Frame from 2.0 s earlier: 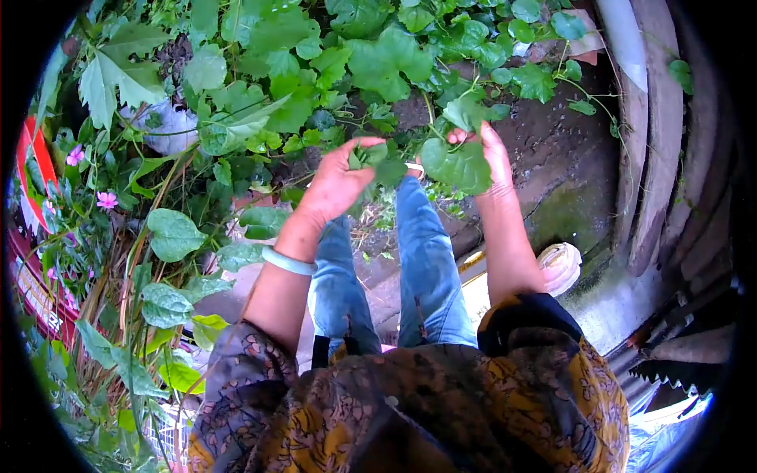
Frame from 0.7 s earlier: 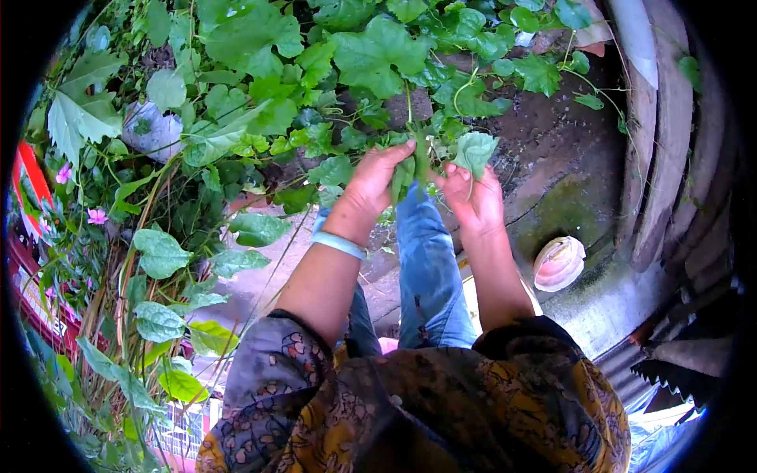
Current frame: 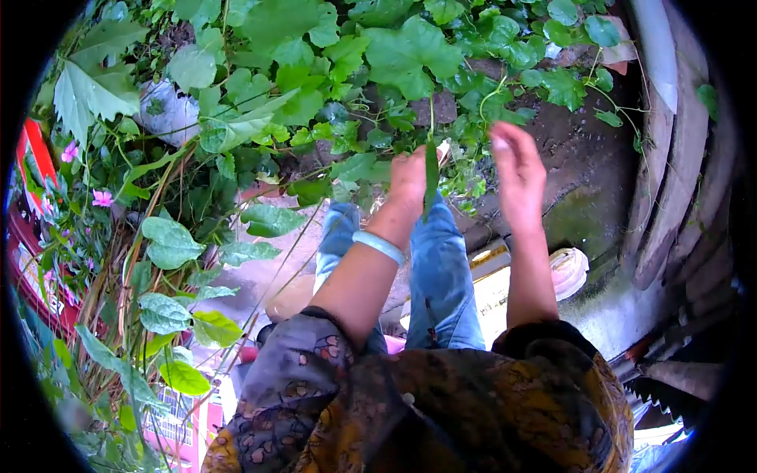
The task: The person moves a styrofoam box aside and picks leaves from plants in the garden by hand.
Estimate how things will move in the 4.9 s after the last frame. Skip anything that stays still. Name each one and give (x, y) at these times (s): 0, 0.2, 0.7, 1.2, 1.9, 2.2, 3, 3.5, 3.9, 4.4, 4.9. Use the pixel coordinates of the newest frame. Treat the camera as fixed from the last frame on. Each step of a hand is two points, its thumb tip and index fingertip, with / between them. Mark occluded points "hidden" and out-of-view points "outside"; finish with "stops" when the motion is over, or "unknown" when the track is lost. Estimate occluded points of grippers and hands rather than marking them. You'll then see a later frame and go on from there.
bunch of green leaves: (431, 171) (440, 198) (444, 225) (355, 252) (420, 270) (419, 259) (459, 281) (383, 292) (278, 252) (294, 244) (307, 238)
long leafy squash vine: (246, 121) (246, 121) (266, 116) (291, 147) (312, 162) (365, 171) (435, 116) (488, 125) (498, 109) (356, 95) (356, 95)
left hand: (428, 146)/(434, 155) (425, 147)/(435, 150) (439, 187)/(449, 195) (364, 214)/(370, 210) (429, 228)/(434, 216) (434, 235)/(442, 230) (472, 262)/(472, 251) (365, 255)/(376, 232) (250, 225)/(260, 199) (280, 235)/(291, 218) (311, 254)/(308, 233)
right hand: (496, 146)/(496, 130) (383, 128)/(383, 120) (365, 131)/(369, 126) (444, 171)/(454, 170) (474, 186)/(467, 176) (413, 126)/(414, 105) (447, 209)/(447, 207) (499, 236)/(506, 235) (519, 206)/(515, 200) (213, 266)/(207, 244) (200, 246)/(196, 234)

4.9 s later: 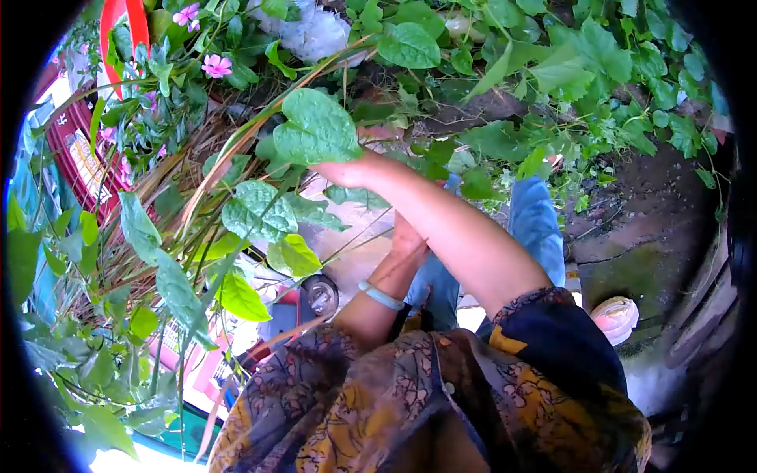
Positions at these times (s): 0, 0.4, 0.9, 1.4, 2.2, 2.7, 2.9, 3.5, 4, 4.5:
bunch of green leaves: (440, 187) (446, 187) (437, 245) (427, 258) (455, 257) (460, 259) (445, 258) (475, 281) (488, 281) (455, 269)
thin trailing weed stems: hidden hidden hidden (360, 181) (404, 174) (499, 206) (542, 197) (658, 263) (643, 394) hidden
left hand: (441, 205)/(438, 183) (456, 216)/(451, 190) (447, 228)/(429, 202) (436, 242)/(435, 227) (466, 240)/(466, 232) (470, 245)/(470, 232) (459, 243)/(461, 227) (491, 263)/(494, 246) (504, 260)/(509, 243) (472, 251)/(477, 233)
right hand: (307, 162)/(303, 149) (355, 209)/(355, 207) (354, 95)/(349, 87) (324, 158)/(321, 156) (400, 179)/(395, 177) (530, 225)/(518, 212) (582, 202)/(573, 190) (685, 360)/(686, 349) (622, 376)/(624, 372) (601, 290)/(609, 283)

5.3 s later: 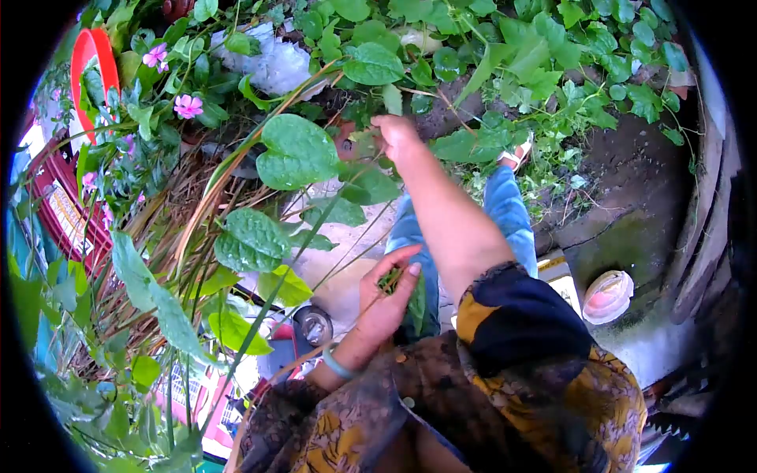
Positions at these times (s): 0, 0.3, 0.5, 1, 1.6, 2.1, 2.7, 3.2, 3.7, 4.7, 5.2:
bunch of green leaves: (403, 289) (406, 284) (412, 282) (414, 279) (405, 273) (413, 272) (395, 255) (437, 267) (434, 244) (520, 148) (440, 96)
long leafy squash vine: (503, 65) (503, 65) (503, 65) (503, 65) (503, 65) (503, 65) (503, 65) (503, 65) (547, 79) (516, 158) (459, 87)
small weed sprig: (373, 142) (379, 144) (390, 140) (383, 135) (381, 128) (376, 135) (520, 162) hidden hidden hidden hidden
leafy vine tip: hidden hidden hidden hidden hidden hidden hidden hidden (526, 142) (494, 269) (598, 260)
left hand: (418, 269)/(418, 251) (417, 266)/(418, 249) (424, 265)/(424, 248) (425, 261)/(427, 246) (417, 255)/(419, 241) (421, 253)/(423, 240) (412, 227)/(410, 201) (440, 222)/(441, 202) (446, 205)/(446, 178) (558, 87)/(555, 96) (444, 60)/(449, 55)
right hand: (372, 119)/(371, 120) (391, 124)/(385, 126) (404, 119)/(397, 125) (387, 114)/(390, 123) (385, 117)/(384, 118) (384, 125)/(379, 126) (531, 182)/(524, 174) (538, 140)/(546, 116) (541, 148)/(533, 142) (504, 309)/(494, 301) (594, 283)/(594, 273)

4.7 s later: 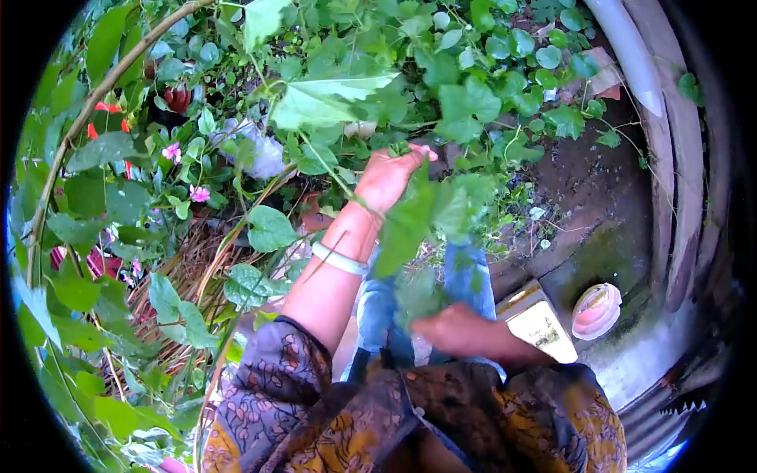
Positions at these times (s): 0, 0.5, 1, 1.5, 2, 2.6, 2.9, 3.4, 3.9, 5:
bunch of green leaves: (408, 207) (353, 183) (252, 213) (263, 228) (269, 235) (269, 238) (267, 242) (270, 245) stops
long leafy squash vine: (414, 213) (371, 172) (331, 164) (351, 130) (363, 164) (313, 136) (325, 137) (295, 150) (285, 158) (288, 174)
leafy vine tip: (420, 296) (547, 277) hidden hidden hidden hidden hidden hidden hidden hidden
left hand: (429, 157)/(433, 162) (350, 161)/(357, 154) (224, 190)/(231, 170) (237, 204)/(244, 185) (242, 210)/(250, 193) (244, 215)/(251, 197) (243, 214)/(251, 201) (246, 218)/(254, 204) (245, 222)/(253, 207) (249, 223)/(258, 204)
right hand: (434, 325)/(424, 320) (547, 298)/(546, 289) (352, 129)/(351, 126) (340, 126)/(333, 117) (362, 157)/(370, 151) (322, 132)/(319, 128) (331, 124)/(329, 122) (294, 123)/(300, 119) (284, 154)/(281, 143) (338, 116)/(337, 101)

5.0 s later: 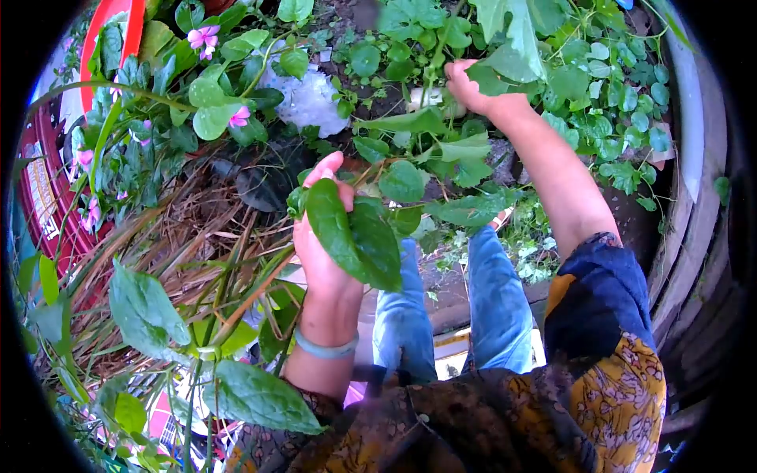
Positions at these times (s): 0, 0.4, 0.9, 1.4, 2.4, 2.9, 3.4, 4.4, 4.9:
bunch of green leaves: (351, 233) (350, 236) (342, 231) (344, 230) (358, 234) (362, 228) (371, 222) (539, 194) (429, 157)
long leafy squash vine: (420, 128) (420, 128) (420, 128) (422, 118) (457, 141) (470, 151) (518, 182) (513, 153) (424, 171)
left hand: (323, 184)/(337, 158) (319, 187)/(334, 162) (312, 180)/(324, 158) (313, 181)/(325, 158) (331, 184)/(343, 161) (333, 175)/(343, 155) (346, 169)/(357, 150) (564, 165)/(553, 164) (456, 128)/(428, 111)
right hand: (447, 82)/(448, 65) (478, 61)/(475, 54) (483, 70)/(470, 66) (479, 85)/(481, 97) (497, 92)/(495, 101) (527, 94)/(522, 104) (554, 152)/(551, 157) (561, 200)/(560, 196) (541, 184)/(534, 170)

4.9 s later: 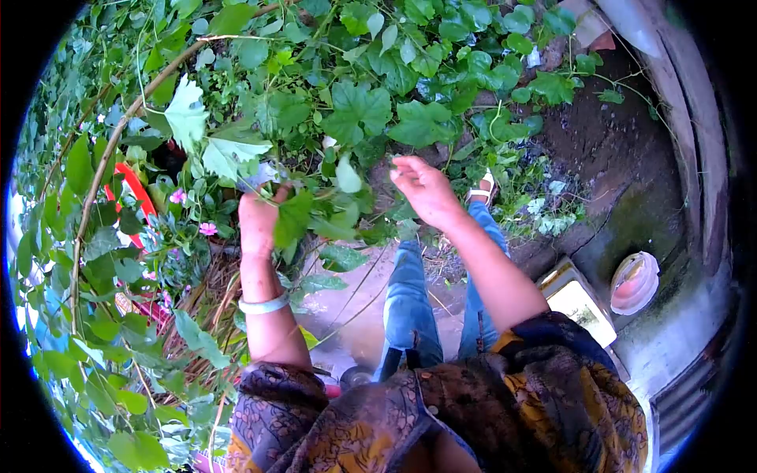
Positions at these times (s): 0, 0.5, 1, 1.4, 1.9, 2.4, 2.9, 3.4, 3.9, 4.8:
bunch of green leaves: (287, 213) (284, 209) (381, 319) (402, 308) (393, 285) (407, 184) (422, 214) (413, 231) (422, 232) (413, 236)
long leafy squash vine: (325, 207) (303, 186) (338, 179) stops
oval green leaf: hidden hidden hidden hidden (473, 51) (423, 208) hidden hidden hidden hidden
round green leaf: hidden hidden hidden hidden hidden hidden hidden (477, 85) (488, 79) (486, 27)
left hand: (291, 188)/(279, 185) (286, 183)/(281, 179) (395, 302)/(397, 299) (415, 288)/(414, 284) (396, 246)/(413, 246) (410, 178)/(418, 160) (432, 202)/(421, 176) (421, 216)/(412, 196) (429, 216)/(419, 197) (419, 222)/(410, 204)
right hand: (391, 175)/(394, 163) (400, 79)/(393, 72) (377, 52)/(387, 46) (395, 36)/(409, 32) (464, 15)/(462, 20) (417, 173)/(413, 163) (485, 50)/(489, 64) (490, 85)/(502, 94) (502, 73)/(499, 83) (479, 60)/(474, 58)

